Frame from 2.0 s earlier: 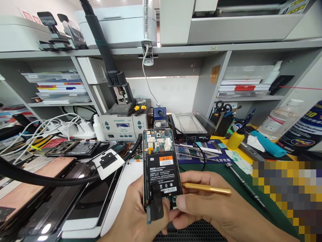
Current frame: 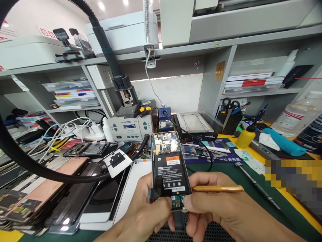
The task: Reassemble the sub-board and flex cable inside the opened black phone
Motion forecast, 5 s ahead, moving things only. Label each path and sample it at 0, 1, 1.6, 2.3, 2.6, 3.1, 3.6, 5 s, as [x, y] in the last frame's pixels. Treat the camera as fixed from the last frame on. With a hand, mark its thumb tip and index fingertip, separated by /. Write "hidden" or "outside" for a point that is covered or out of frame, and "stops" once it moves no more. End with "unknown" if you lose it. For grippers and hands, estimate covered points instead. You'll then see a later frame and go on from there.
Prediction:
opened black phone: [170, 171] [175, 159] [175, 160] [175, 160] [175, 163] [173, 163] [175, 161] [174, 159]
gold-handled craft knife: [216, 189] [222, 191] [226, 195] [225, 192] [221, 183] [222, 186] [227, 193] [220, 180]
left hand: [175, 202]/[177, 205] [181, 200]/[183, 198] [173, 194]/[178, 191] [173, 195]/[179, 192] [165, 194]/[182, 193] [168, 201]/[178, 196] [170, 195]/[175, 193] [161, 199]/[184, 182]
right hand: [181, 204]/[186, 202] [178, 185]/[175, 189] [175, 195]/[174, 190] [176, 192]/[178, 192] [182, 188]/[180, 194] [179, 192]/[181, 199] [179, 193]/[179, 198] [180, 183]/[174, 185]

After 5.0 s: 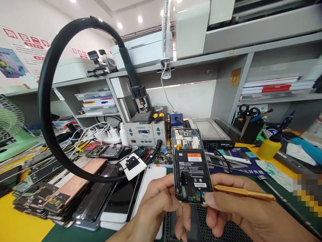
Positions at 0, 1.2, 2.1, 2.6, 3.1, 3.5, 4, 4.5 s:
opened black phone: [191, 166] [184, 182] [167, 170] [169, 175] stops
gold-handled craft knife: [242, 192] [236, 193] [256, 175] [244, 186] [247, 185] [248, 191] [245, 179] [245, 186]
left hand: [180, 206]/[202, 191] [176, 177]/[189, 169] [172, 160]/[179, 156] [177, 165]/[186, 164] [168, 168]/[174, 165] [167, 167]/[174, 164] [168, 170]/[174, 167] [176, 178]/[176, 166]
right hand: [199, 191]/[192, 193] [206, 202]/[190, 194] [227, 172]/[216, 180] [210, 191]/[204, 192] [204, 193]/[199, 192] [205, 195]/[198, 194] [206, 188]/[200, 191] [207, 195]/[200, 194]

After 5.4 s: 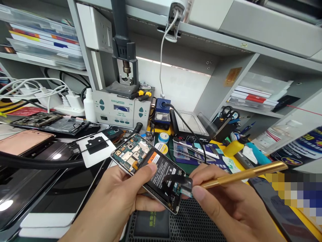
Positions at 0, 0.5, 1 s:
gold-handled craft knife: [236, 177] [234, 190] [237, 200]
left hand: [166, 165]/[168, 161] [162, 165]/[163, 158] [161, 162]/[163, 173]
right hand: [195, 188]/[188, 191] [192, 193]/[184, 196] [193, 200]/[184, 203]

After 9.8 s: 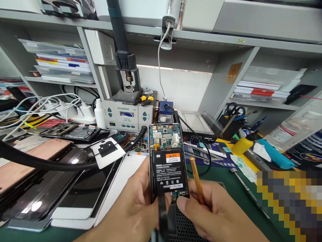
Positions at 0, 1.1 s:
left hand: [182, 198]/[175, 162] [190, 199]/[175, 163]
right hand: [171, 198]/[182, 208] [170, 191]/[175, 198]

